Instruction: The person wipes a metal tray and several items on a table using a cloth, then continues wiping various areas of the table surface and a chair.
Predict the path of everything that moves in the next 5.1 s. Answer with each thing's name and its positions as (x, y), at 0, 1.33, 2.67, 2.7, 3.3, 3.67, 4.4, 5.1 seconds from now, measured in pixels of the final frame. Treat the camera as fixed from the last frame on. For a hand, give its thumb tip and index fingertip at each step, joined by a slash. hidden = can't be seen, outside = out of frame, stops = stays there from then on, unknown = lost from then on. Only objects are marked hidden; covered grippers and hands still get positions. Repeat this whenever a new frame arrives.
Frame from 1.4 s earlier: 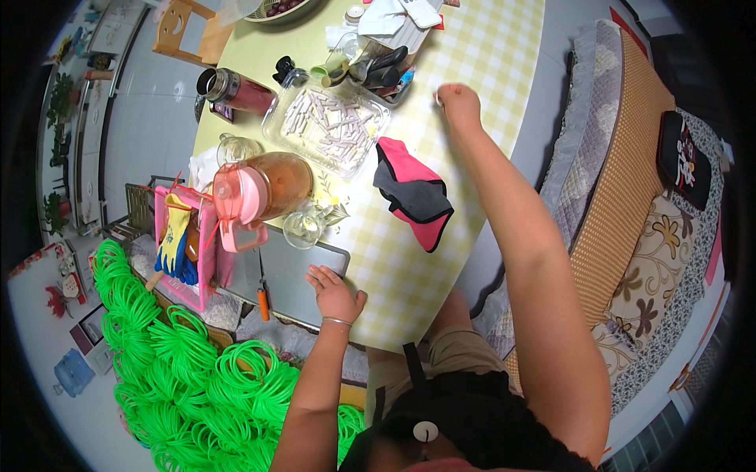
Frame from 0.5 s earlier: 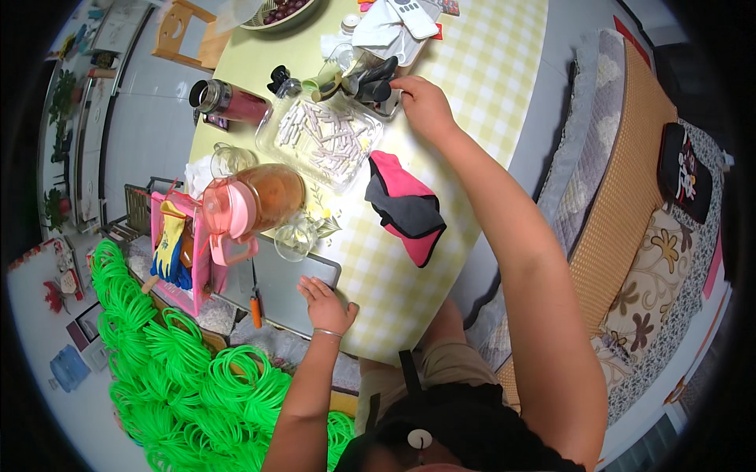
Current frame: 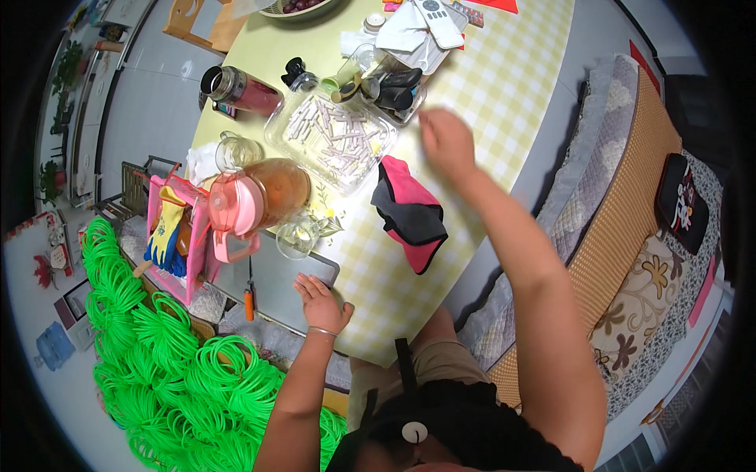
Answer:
pink and gray cleaning cloth: (409, 214) (415, 198) (379, 312) (373, 317) (403, 267) (337, 330) (387, 364) (345, 360)
left hand: (347, 304)/(309, 279) (343, 305)/(305, 279) (346, 357)/(332, 344) (350, 366)/(339, 353) (375, 404)/(370, 399) (388, 402)/(384, 397) (389, 393)/(385, 387) (335, 360)/(338, 353)
right hand: (423, 123)/(418, 116) (399, 194)/(382, 173) (372, 317)/(359, 298) (364, 323)/(348, 305) (387, 254)/(388, 233) (340, 338)/(317, 336) (392, 370)/(375, 370) (334, 337)/(324, 333)

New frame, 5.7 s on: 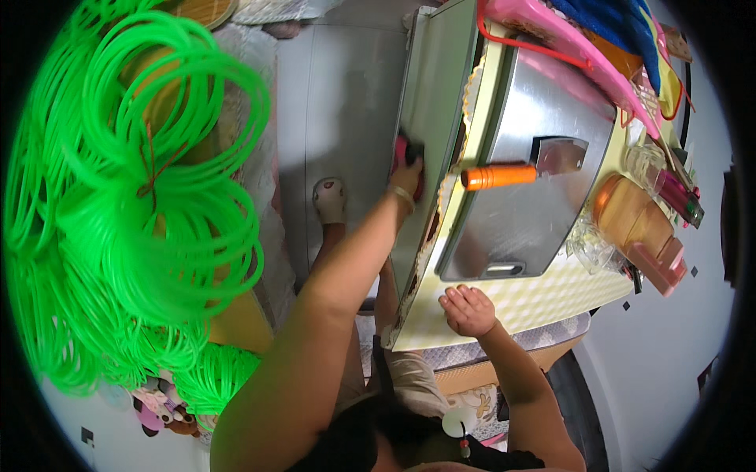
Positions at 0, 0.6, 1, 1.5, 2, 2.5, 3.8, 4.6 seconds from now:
pink and gray cleaning cloth: (409, 163) (403, 88) (383, 223) (451, 73) (427, 124) (397, 236) (332, 282) (492, 357)
left hand: (418, 158)/(409, 162) (399, 116)/(399, 94) (380, 236)/(380, 221) (444, 84)/(440, 57) (436, 150)/(428, 121) (406, 243)/(392, 226) (321, 281)/(326, 271) (338, 346)/(330, 316)
right hand: (450, 309)/(440, 296) (446, 325)/(435, 317) (448, 323)/(439, 315) (449, 319)/(442, 314) (453, 316)/(444, 306) (451, 318)/(442, 309) (435, 294)/(432, 279) (495, 361)/(495, 346)

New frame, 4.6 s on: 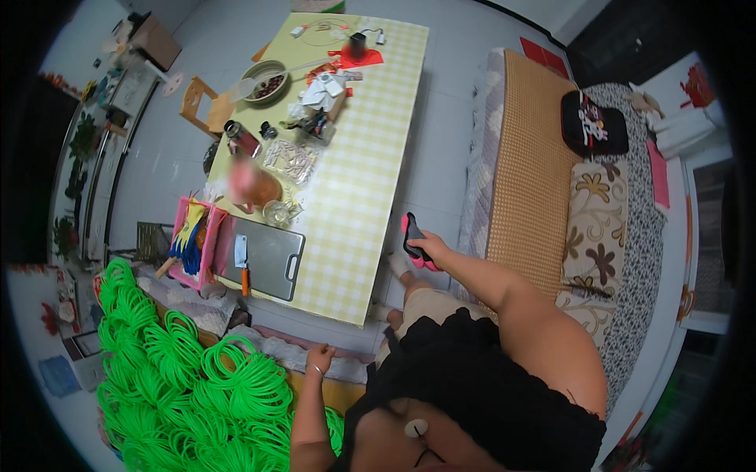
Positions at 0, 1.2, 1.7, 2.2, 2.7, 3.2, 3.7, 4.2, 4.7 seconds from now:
pink and gray cleaning cloth: (415, 241) (460, 179) (449, 192) (409, 107) (430, 55) (415, 35) (382, 25) (418, 57) (410, 77)
left hand: (334, 348)/(327, 343) (390, 162)/(379, 141) (408, 158)/(393, 138) (412, 166)/(395, 147) (417, 178)/(402, 162) (418, 159)/(393, 147) (413, 107)/(374, 115) (412, 100)/(375, 108) (381, 93)/(362, 105)
right hand: (409, 241)/(408, 237) (462, 183)/(460, 180) (448, 192)/(448, 187) (403, 126)/(410, 106) (422, 63)/(436, 54) (403, 43)/(406, 30) (384, 37)/(375, 27) (423, 72)/(415, 58) (415, 93)/(403, 79)

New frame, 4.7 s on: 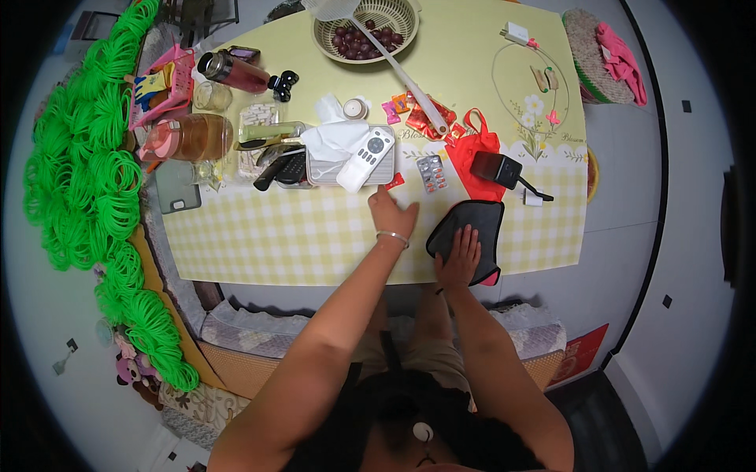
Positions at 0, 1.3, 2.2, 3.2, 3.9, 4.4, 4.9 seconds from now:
pink and gray cleaning cloth: (467, 240) (462, 239) (410, 232) (560, 317) (590, 364) (655, 278) (688, 193)
left hand: (416, 208)/(387, 183) (334, 296)/(327, 265) (286, 231)/(268, 202) (406, 335)/(397, 313) (527, 220)/(509, 206) (594, 172)/(583, 163) (614, 154)/(606, 159)
right hand: (439, 253)/(461, 229) (432, 248)/(452, 225) (383, 258)/(395, 224) (561, 326)/(565, 317) (590, 369)/(590, 365) (632, 327)/(628, 328) (690, 194)/(688, 188)

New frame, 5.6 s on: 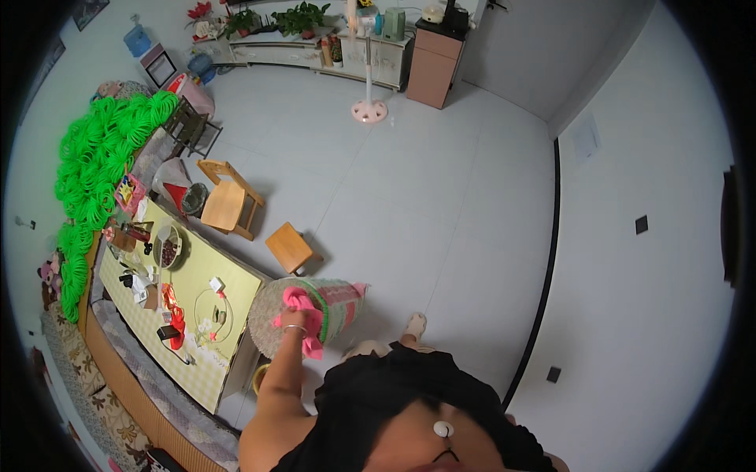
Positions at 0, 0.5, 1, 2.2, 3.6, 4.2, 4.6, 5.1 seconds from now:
pink and gray cleaning cloth: (477, 341) (498, 228) (501, 209) (390, 107) (270, 109) (239, 123) (220, 130) (191, 145)
pink towel: (302, 319) (352, 60) outside outside (184, 60) (168, 78) (184, 161) (271, 284)
left hand: (306, 311)/(303, 308) (257, 166)/(272, 134) (389, 8)/outside (300, 6)/outside (199, 64)/(198, 65) (175, 93)/(172, 98) (175, 178)/(180, 187) (260, 305)/(274, 310)
right hand: (493, 410)/(498, 404) (505, 228)/(506, 223) (506, 208)/(509, 207) (386, 109)/(386, 108) (267, 109)/(265, 110) (239, 120)/(238, 123) (217, 132)/(216, 134) (189, 144)/(187, 148)

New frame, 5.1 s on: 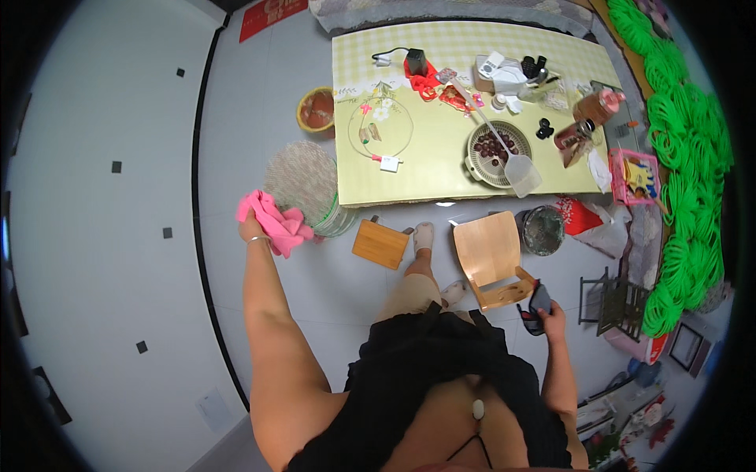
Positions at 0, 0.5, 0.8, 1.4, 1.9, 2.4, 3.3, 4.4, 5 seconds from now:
pink and gray cleaning cloth: (537, 309) (397, 206) (358, 184) (452, 179) (449, 159) (444, 163) (433, 179) (508, 176) (515, 142)
pink towel: (276, 222) (290, 198) stops
colander with grapes: (497, 155) (497, 155) (497, 155) (497, 155) (497, 155) (497, 155) (473, 156) (414, 149) (426, 143)
white fly swatter: (508, 153) (508, 153) (508, 153) (508, 153) (508, 153) (508, 153) (481, 117) (407, 99) (421, 115)
left hand: (257, 203)/(256, 204) (317, 222)/(295, 203) (323, 227)/(303, 205) (338, 195)/(327, 181) (371, 139)/(365, 132) (391, 135)/(387, 125) (444, 135)/(439, 132) (381, 135)/(381, 132) (394, 140)/(392, 127)
right hand: (540, 310)/(544, 301) (402, 212)/(393, 191) (356, 202)/(343, 191) (456, 196)/(440, 178) (442, 174)/(441, 151) (435, 173)/(433, 153) (431, 190)/(427, 169) (495, 181)/(503, 164) (499, 140)/(507, 127)

